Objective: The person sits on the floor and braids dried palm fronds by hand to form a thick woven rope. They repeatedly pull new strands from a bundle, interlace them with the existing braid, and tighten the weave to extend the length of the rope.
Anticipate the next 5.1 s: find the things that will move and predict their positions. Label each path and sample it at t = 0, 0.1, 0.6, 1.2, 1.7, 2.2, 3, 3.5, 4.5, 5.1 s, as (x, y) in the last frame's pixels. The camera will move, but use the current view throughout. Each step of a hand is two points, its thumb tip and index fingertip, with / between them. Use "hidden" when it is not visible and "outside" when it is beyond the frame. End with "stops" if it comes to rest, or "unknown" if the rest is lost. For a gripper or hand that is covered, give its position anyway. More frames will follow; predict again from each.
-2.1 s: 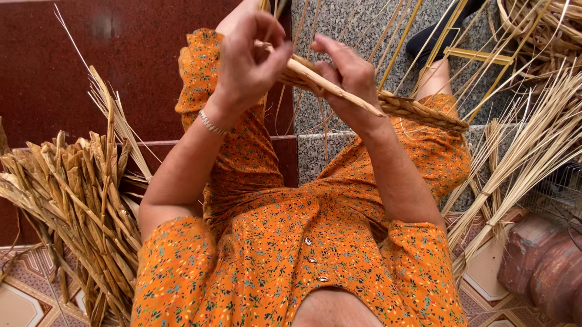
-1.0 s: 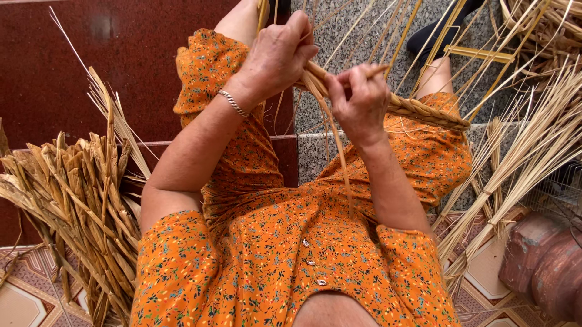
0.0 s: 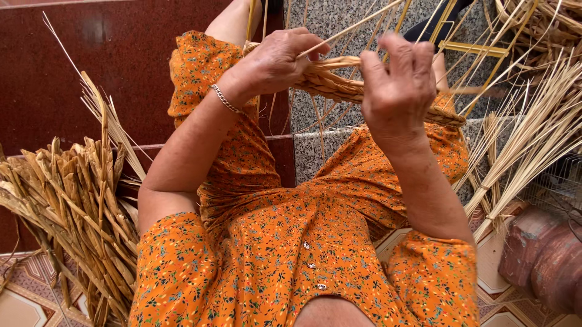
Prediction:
braided fiber panel on yellow wire frame: (350, 89) (349, 90) (347, 91) (352, 88) (341, 86) (337, 88) (339, 85) (333, 78) (329, 71) (332, 65)
left hand: (310, 58)/(324, 49) (308, 65)/(322, 55) (325, 52)/(321, 47) (322, 44)/(316, 20) (329, 65)/(330, 44) (333, 57)/(332, 57) (335, 54)/(326, 46) (111, 58)/(123, 65) (80, 126)/(75, 124) (84, 165)/(84, 166)
right hand: (362, 56)/(365, 53) (363, 45)/(367, 42) (350, 76)/(355, 72) (337, 79)/(347, 76) (341, 60)/(344, 47) (341, 67)/(341, 63) (338, 78)/(358, 89) (345, 75)/(363, 84) (353, 81)/(363, 84) (355, 75)/(363, 75)

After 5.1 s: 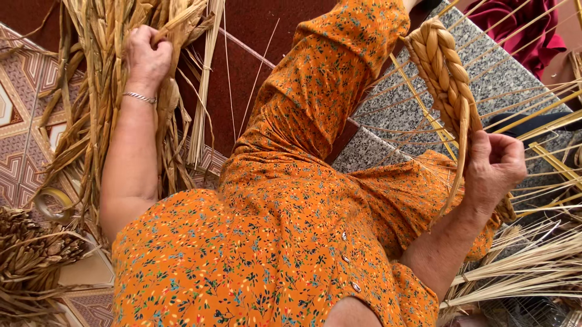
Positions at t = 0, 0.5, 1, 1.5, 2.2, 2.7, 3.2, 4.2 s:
braided fiber panel on yellow wire frame: (459, 109) (461, 120) (461, 120) (477, 131) (472, 125) (479, 126) (476, 131) (455, 119)
bunch of dried palm strands: (177, 23) (402, 121) (560, 283) (550, 221) (573, 214) (567, 193) outside (498, 193)
left hand: (163, 42)/(163, 43) (353, 130)/(354, 126) (370, 138)/(391, 111) (501, 101)/(507, 94) (495, 92)/(531, 74) (505, 100)/(498, 105) (489, 144)/(478, 122) (494, 86)/(489, 90)
right hand: (482, 133)/(487, 137) (423, 142)/(418, 118) outside (520, 137)/(520, 141) (513, 125)/(513, 129) (501, 144)/(512, 141) (521, 140)/(516, 147) (497, 211)/(527, 197)

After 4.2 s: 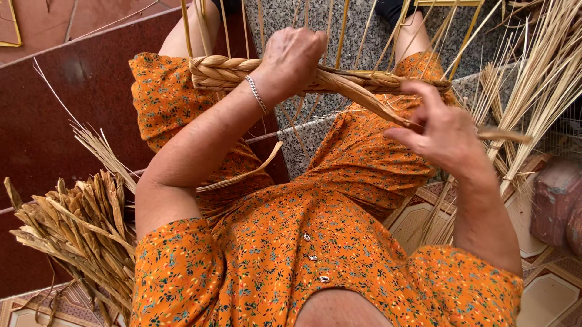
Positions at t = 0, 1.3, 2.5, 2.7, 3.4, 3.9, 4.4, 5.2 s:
braided fiber panel on yellow wire frame: (323, 80) (328, 88) (334, 84) (328, 86) (322, 85) (325, 84) (285, 78) (276, 79)
bunch of dried palm strands: (387, 111) (423, 71) (433, 103) (435, 106) (429, 106) (422, 105) (362, 89) (356, 97)
left hand: (303, 45)/(305, 49) (334, 73)/(329, 57) (334, 85)/(327, 79) (327, 62)/(322, 54) (326, 60)/(330, 53) (336, 55)/(335, 31) (113, 173)/(85, 170) (96, 165)/(97, 162)
right hand: (389, 130)/(403, 96) (421, 92)/(426, 69) (356, 66)/(356, 64) (368, 43)/(356, 39) (343, 65)/(345, 61) (359, 71)/(368, 70) (368, 83)/(376, 91) (254, 169)/(259, 163)

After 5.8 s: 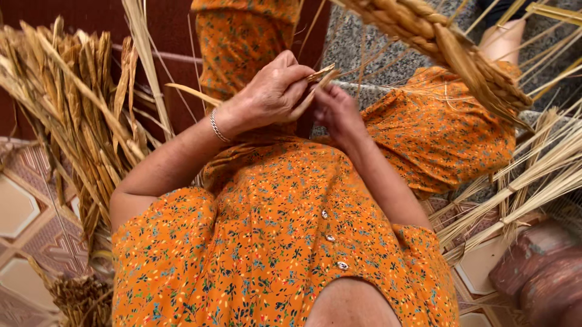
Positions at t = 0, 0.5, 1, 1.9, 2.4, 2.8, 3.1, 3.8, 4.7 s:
braided fiber panel on yellow wire frame: (427, 32) (427, 32) (427, 32) (433, 42) (432, 51) (422, 53) (394, 43) (413, 43) (401, 35)
thin dried palm strand: (209, 99) (240, 120) (344, 121) hidden hidden hidden hidden hidden hidden
long dried palm strand: (309, 82) (379, 86) (472, 138) (562, 126) (558, 145) (570, 70) (569, 18) (509, 69) (484, 100)
left hand: (310, 80)/(317, 73) (375, 91)/(380, 83) (425, 82)/(426, 77) (437, 67)/(453, 64) (452, 38)/(479, 21) (452, 36)/outside (461, 76)/(473, 54) (463, 48)/(462, 39) (475, 9)/(493, 0)
right hand: (317, 87)/(314, 87) (380, 103)/(388, 92) outside (493, 51)/(500, 58) (493, 95)/(501, 83) outside outside (487, 68)/(506, 81) (487, 110)/(500, 93)

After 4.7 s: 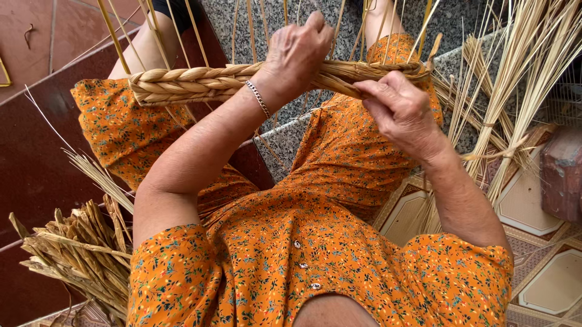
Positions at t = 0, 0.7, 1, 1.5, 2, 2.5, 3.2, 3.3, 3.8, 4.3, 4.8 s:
braided fiber panel on yellow wire frame: (273, 80) (272, 86) (272, 82) (271, 78) (274, 80) (267, 81) (270, 81) (271, 80) (259, 82) stops
long dried palm strand: (364, 89) (453, 31) (448, 88) (460, 79) (468, 91) (479, 87) (415, 48) (417, 51) (448, 96) (448, 103) (488, 42)
left hand: (314, 30)/(320, 18) (331, 85)/(324, 82) (340, 54)/(331, 52) (331, 79)/(318, 70) (339, 51)/(339, 33) (338, 75)/(349, 56) (359, 58)/(344, 56) (351, 52)/(345, 47) (333, 60)/(324, 53) (346, 63)/(344, 37) (357, 89)/(353, 71)
right hand: (363, 98)/(358, 83) (386, 59)/(401, 43) (403, 71)/(411, 66) (330, 59)/(352, 56) (369, 78)/(386, 73) (393, 64)/(409, 65) (422, 50)/(441, 52) (426, 52)/(438, 55) (357, 67)/(378, 52) (373, 77)/(379, 73) (398, 45)/(409, 39)

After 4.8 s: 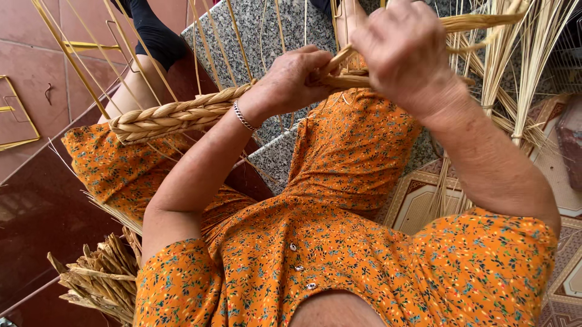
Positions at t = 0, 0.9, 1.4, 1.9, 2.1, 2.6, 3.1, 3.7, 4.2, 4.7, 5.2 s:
braided fiber panel on yellow wire frame: (241, 98) (252, 98) (258, 90) (249, 91) (248, 92) (247, 90) (247, 99) (246, 92) (240, 94) (235, 91) (233, 85)
long dried palm strand: (450, 23) (395, 78) (439, 69) (434, 53) (447, 55) (506, 31) (363, 45) (463, 59) (412, 94) (410, 93) (416, 70)
left hand: (334, 92)/(326, 75) (329, 70)/(321, 60) (301, 36)/(301, 31) (320, 50)/(323, 27) (315, 47)/(311, 3) (340, 68)/(346, 58) (358, 82)/(340, 78) (347, 70)/(336, 63) (315, 22)/(324, 17) outside/(321, 29) (345, 33)/(337, 39)
right hand: (359, 44)/(369, 36) (360, 70)/(377, 63) (496, 81)/(498, 68) (447, 70)/(465, 61) (371, 89)/(382, 78) (412, 30)/(422, 29) (396, 16)/(397, 10) (368, 60)/(381, 55) (388, 80)/(392, 73) (382, 99)/(386, 85) (393, 74)/(395, 65)

